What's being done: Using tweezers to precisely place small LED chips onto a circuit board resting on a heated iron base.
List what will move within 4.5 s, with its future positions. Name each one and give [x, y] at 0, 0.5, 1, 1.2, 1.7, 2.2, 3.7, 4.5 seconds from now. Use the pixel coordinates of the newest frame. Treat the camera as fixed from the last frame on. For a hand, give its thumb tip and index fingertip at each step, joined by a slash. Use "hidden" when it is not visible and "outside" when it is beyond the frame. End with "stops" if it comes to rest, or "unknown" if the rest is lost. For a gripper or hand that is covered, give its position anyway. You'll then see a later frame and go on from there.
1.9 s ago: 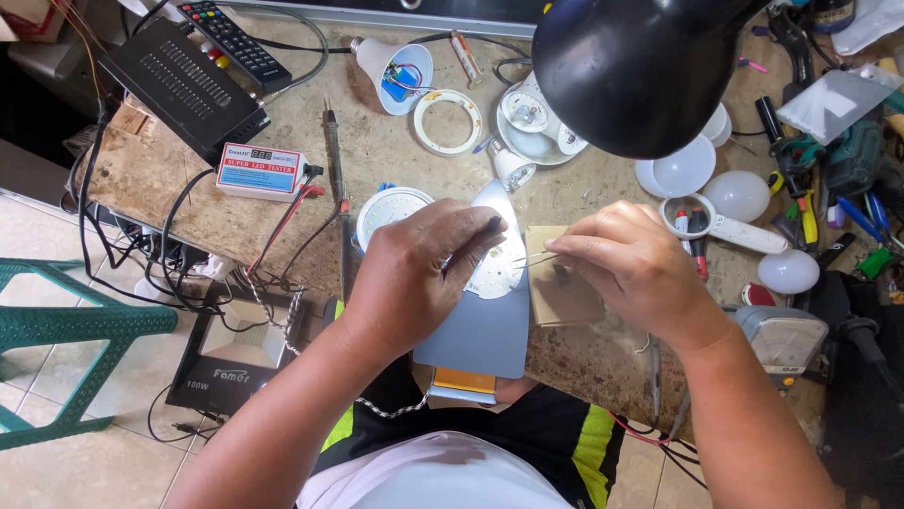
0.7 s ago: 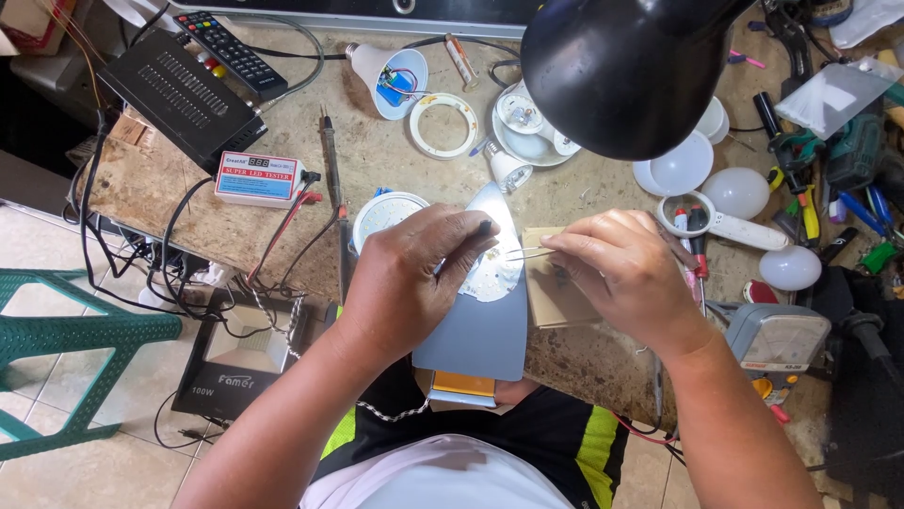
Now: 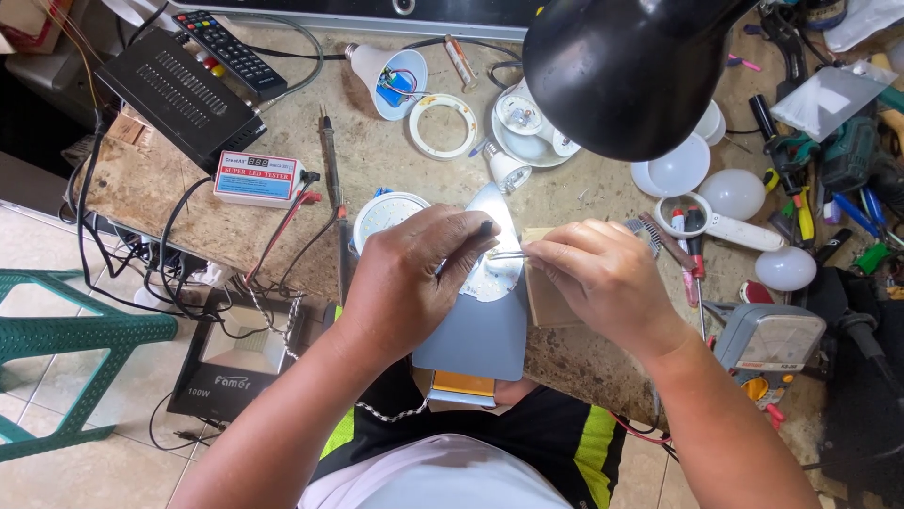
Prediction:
metal tweezers: [514, 254] [507, 258] [507, 259] [507, 259] [508, 259] [513, 258] [531, 286] [514, 276]
small black-capped screwdriver: [480, 232] [485, 236] [459, 233] [462, 233] [470, 234] [475, 233] hidden hidden
right hand: [533, 259]/[530, 252] [536, 257]/[524, 257] [537, 255]/[523, 256] [541, 256]/[525, 258] [535, 258]/[525, 257] [535, 265]/[531, 255] [550, 298]/[545, 283] [534, 283]/[528, 270]

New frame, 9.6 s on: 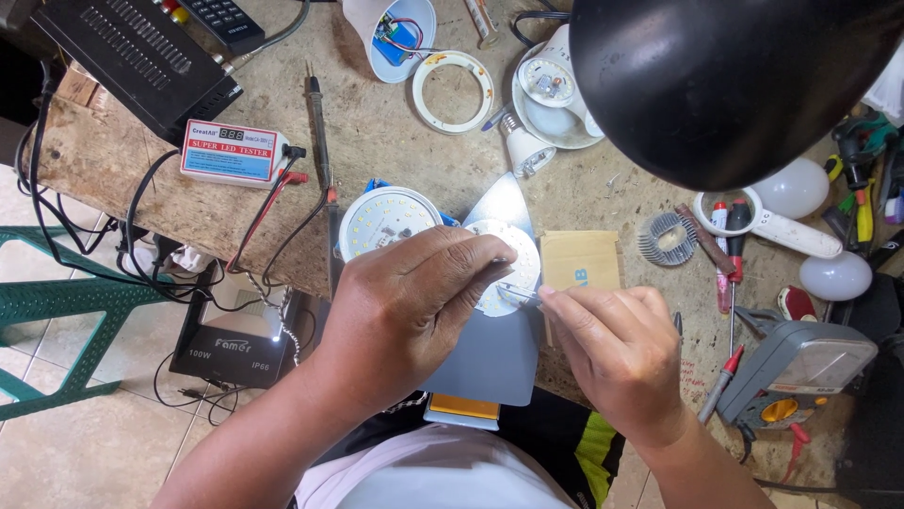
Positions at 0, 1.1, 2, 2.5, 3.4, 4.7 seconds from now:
left hand: [498, 273]/[505, 252] [499, 270]/[505, 256] [493, 280]/[501, 264] stops

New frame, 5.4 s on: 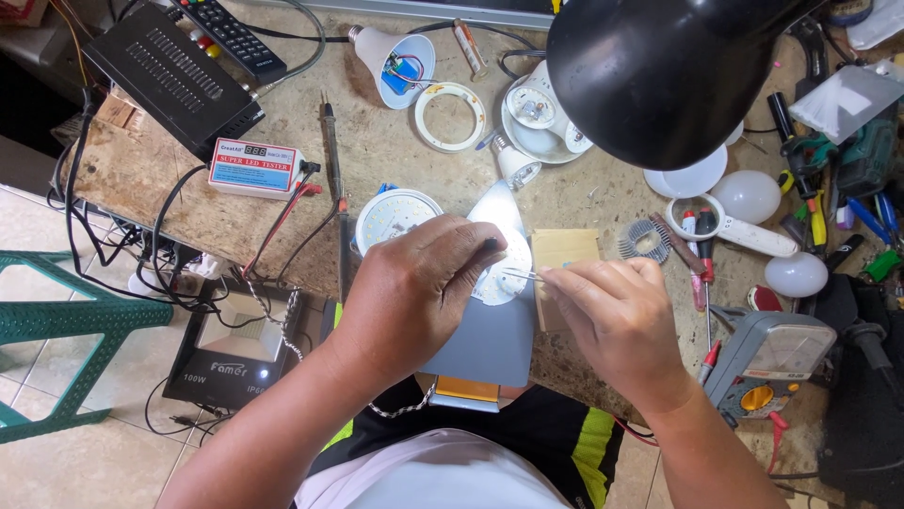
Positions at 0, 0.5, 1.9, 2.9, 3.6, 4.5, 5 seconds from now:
metal tweezers: [525, 274] [526, 276] [522, 266] [516, 259] [510, 258] [543, 240] [525, 246]
right hand: [552, 287]/[547, 275] [551, 287]/[546, 275] [554, 261]/[538, 255] [538, 242]/[519, 250] [538, 235]/[519, 248] [569, 247]/[558, 232] [550, 251]/[543, 247]

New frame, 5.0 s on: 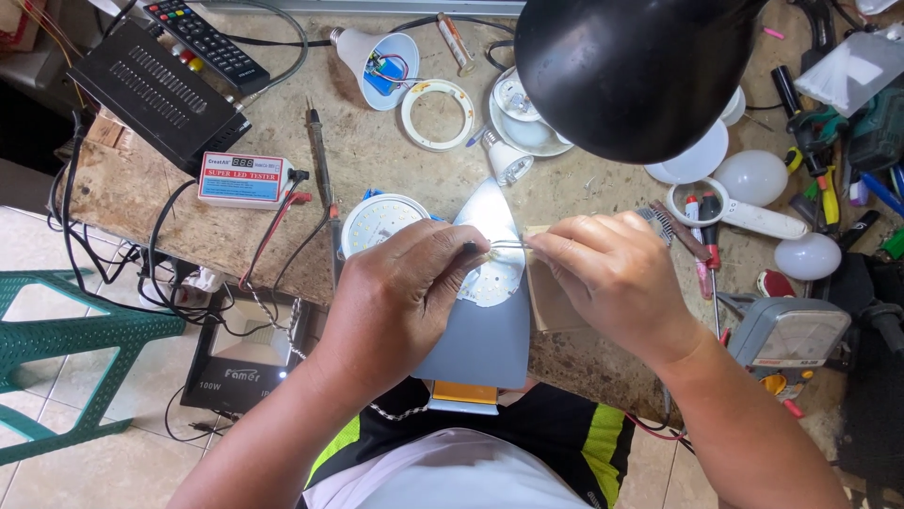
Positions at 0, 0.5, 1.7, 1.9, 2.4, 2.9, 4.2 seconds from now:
left hand: [472, 258]/[480, 250] [478, 256]/[482, 250] [452, 233]/[456, 225] stops

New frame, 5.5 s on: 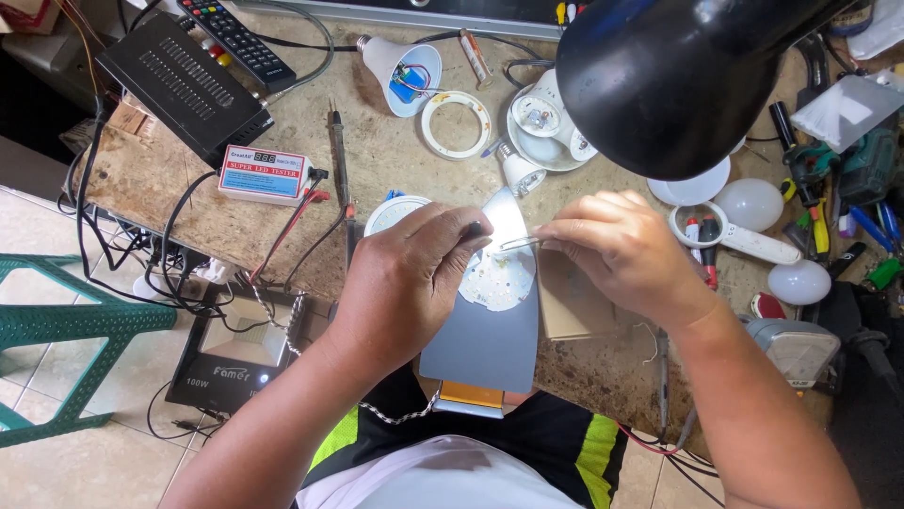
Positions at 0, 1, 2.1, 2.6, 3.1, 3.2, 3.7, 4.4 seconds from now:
metal tweezers: [524, 242] [505, 240] [553, 248] [567, 246] [544, 256] [544, 255] [569, 252] [551, 265]
right hand: [556, 241]/[538, 233] [526, 233]/[511, 223] [580, 242]/[563, 235] [591, 242]/[580, 235] [572, 252]/[558, 247] [572, 252]/[559, 248] [600, 256]/[588, 245] [579, 266]/[569, 257]

